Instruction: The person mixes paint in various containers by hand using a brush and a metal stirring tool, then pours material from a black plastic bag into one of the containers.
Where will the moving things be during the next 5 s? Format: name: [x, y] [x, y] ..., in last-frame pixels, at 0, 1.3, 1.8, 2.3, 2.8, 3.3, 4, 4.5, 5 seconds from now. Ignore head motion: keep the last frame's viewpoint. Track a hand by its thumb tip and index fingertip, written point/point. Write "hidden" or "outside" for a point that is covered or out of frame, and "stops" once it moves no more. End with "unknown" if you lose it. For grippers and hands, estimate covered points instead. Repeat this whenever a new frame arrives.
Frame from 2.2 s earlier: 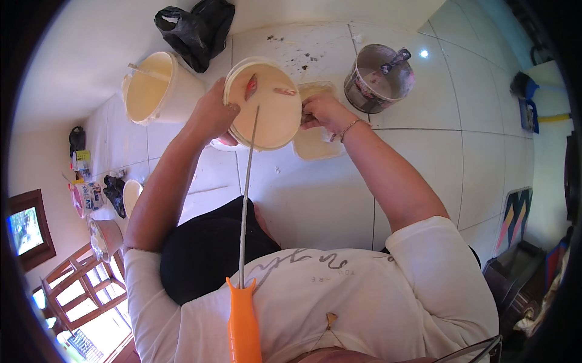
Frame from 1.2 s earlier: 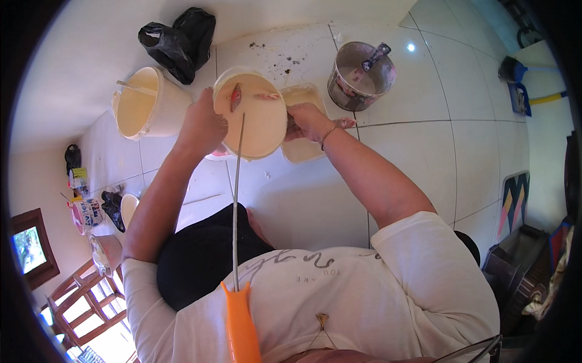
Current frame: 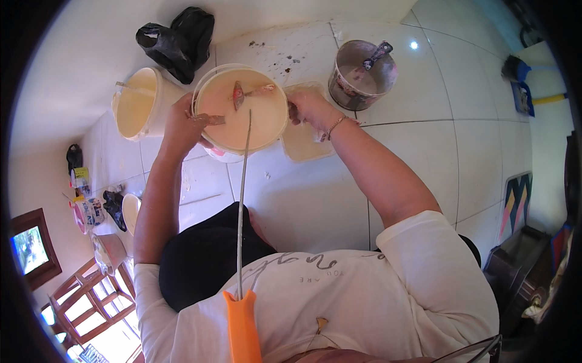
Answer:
white bucket of thin peach paint: [240, 111] [205, 126] stops
metal rod tool with orange handle: [240, 240] [227, 240] [114, 169] [137, 177] stops
pink-handled paintbrush: [322, 134] [302, 98] [303, 128] [302, 125] [302, 94] [315, 115] [318, 120] [305, 129] [299, 103]
left hand: [209, 118]/[211, 98] [216, 223]/[219, 207] [122, 152]/[134, 149] [130, 165]/[137, 154] [159, 181]/[165, 153] [166, 179]/[177, 158] [171, 172]/[182, 158] [171, 171]/[182, 158] unknown
right hand: [284, 104]/[284, 110] [314, 100]/[318, 100] [313, 126]/[319, 123] [305, 127]/[320, 120] [309, 96]/[320, 96] [313, 112]/[328, 114] [318, 118]/[333, 120] [308, 125]/[321, 125] [304, 104]/[316, 105]

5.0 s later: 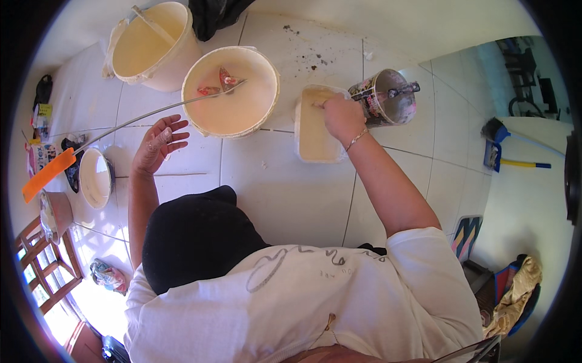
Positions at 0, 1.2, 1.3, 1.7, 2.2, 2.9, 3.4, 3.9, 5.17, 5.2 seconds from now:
pink-handled paintbrush: [321, 104] [327, 151] [323, 147] [343, 120] [332, 125] [326, 135] [321, 143] [329, 107] [332, 107] [334, 107]
right hand: [325, 107]/[333, 111] [337, 150]/[342, 150] [330, 148]/[337, 150] [346, 122]/[351, 125] [334, 124]/[342, 133] [336, 113]/[338, 115] [322, 151]/[331, 146] [335, 112]/[339, 112] [336, 110]/[343, 112] [337, 107]/[344, 109]

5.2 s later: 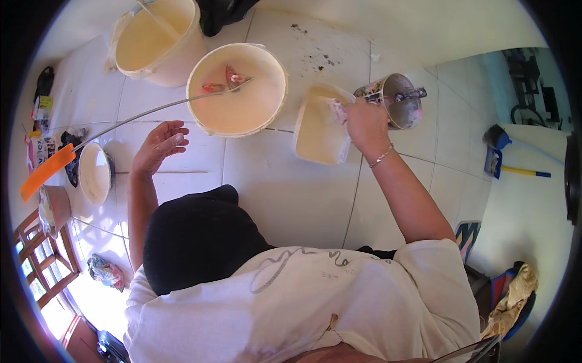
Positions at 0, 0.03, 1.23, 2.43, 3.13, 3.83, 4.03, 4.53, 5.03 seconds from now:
pink-handled paintbrush: [340, 110] [342, 109] [348, 117] [334, 138] [339, 109] [329, 151] [332, 127] [353, 111] [349, 119]
white pail of cream paint with stick: [159, 42] [159, 42] [138, 75] [107, 113] stops
left hand: [180, 133]/[182, 124] [179, 132]/[181, 124] [116, 106]/[123, 103] [170, 140]/[178, 137] [183, 134]/[190, 134] [185, 135]/[193, 135] unknown
right hand: [344, 112]/[350, 115] [346, 110]/[352, 112] [358, 123]/[357, 119] [337, 143]/[338, 137] [343, 116]/[342, 108] [335, 155]/[334, 148] [335, 134]/[335, 129] [349, 112]/[354, 114] [346, 120]/[353, 125]

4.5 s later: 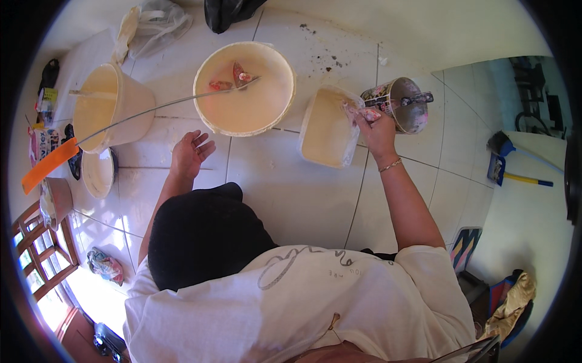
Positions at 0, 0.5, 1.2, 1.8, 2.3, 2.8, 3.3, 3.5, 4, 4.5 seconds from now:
pink-handled paintbrush: [358, 113] [354, 121] [350, 145] [345, 111] [333, 144] [329, 146] [364, 108] [365, 104] [341, 135] [338, 103]
right hand: [354, 114]/[359, 116] [351, 121]/[358, 127] [348, 140]/[353, 147] [347, 118]/[349, 111] [337, 148]/[336, 142] [333, 153]/[331, 146] [366, 114]/[364, 111] [363, 111]/[363, 103] [343, 140]/[343, 132] [339, 110]/[337, 102]

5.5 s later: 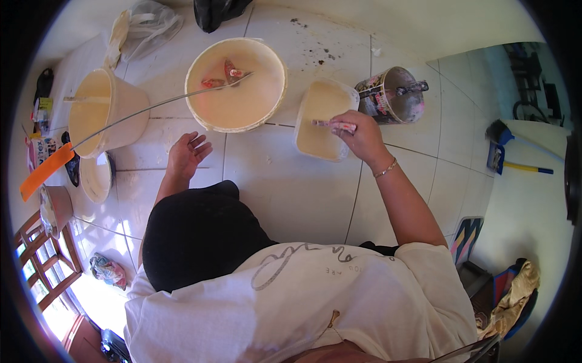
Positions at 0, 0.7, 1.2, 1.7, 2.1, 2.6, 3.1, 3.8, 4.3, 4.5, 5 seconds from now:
pink-handled paintbrush: [333, 125] [347, 115] [345, 115] [351, 144] [335, 128] [337, 118] [349, 113] [353, 132] [365, 128] [360, 129] [349, 154]
left hand: [190, 133]/[198, 133] [191, 133]/[199, 133] [192, 133]/[201, 133] [192, 134]/[201, 133] [194, 133]/[202, 132] [194, 133]/[201, 133] [193, 133]/[201, 133] [191, 134]/[200, 134] [196, 132]/[205, 131] [208, 137]/[215, 138] [292, 145]/[288, 149]
right hand: [337, 132]/[334, 125] [344, 116]/[350, 115] [345, 117]/[347, 117] [351, 139]/[352, 143] [341, 125]/[340, 127] [337, 119]/[339, 117] [348, 118]/[350, 115] [357, 136]/[356, 129] [381, 129]/[377, 124] [372, 131]/[368, 127] [355, 169]/[355, 164]

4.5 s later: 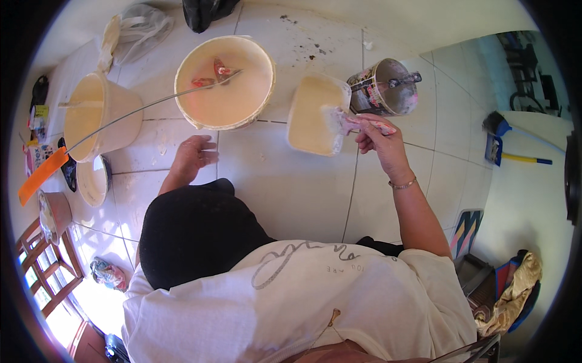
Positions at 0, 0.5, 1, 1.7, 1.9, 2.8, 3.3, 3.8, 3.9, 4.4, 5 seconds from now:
white bucket of thin peach paint: [225, 83] [225, 83] [225, 83] [225, 83] [226, 83] [225, 81] [254, 79] [268, 86] [269, 87] [274, 94] [266, 85]
metal rod tool with orange handle: [113, 123] [113, 123] [113, 123] [113, 123] [113, 123] [114, 117] [114, 101] [133, 39] [138, 26] [174, 9] [135, 32]
pink-handled paintbrush: [353, 123] [343, 148] [349, 143] [343, 136] [345, 138] [333, 141] stops
left hand: [200, 137]/[208, 138] [284, 142]/[281, 145] [292, 138]/[286, 140] [171, 92]/[179, 95] [191, 82]/[186, 91] [185, 85]/[187, 80] [213, 69]/[211, 61] [242, 60]/[241, 51] [250, 60]/[245, 54] [270, 64]/[255, 64] [230, 56]/[231, 49]
right hand: [365, 124]/[360, 120] [348, 163]/[348, 158] [352, 155]/[355, 152] [355, 141]/[356, 133] [366, 149]/[372, 138] [297, 79]/[296, 88] [308, 77]/[297, 84] [310, 98]/[301, 103] [308, 101]/[299, 105] [299, 109]/[295, 111] [308, 99]/[307, 104]

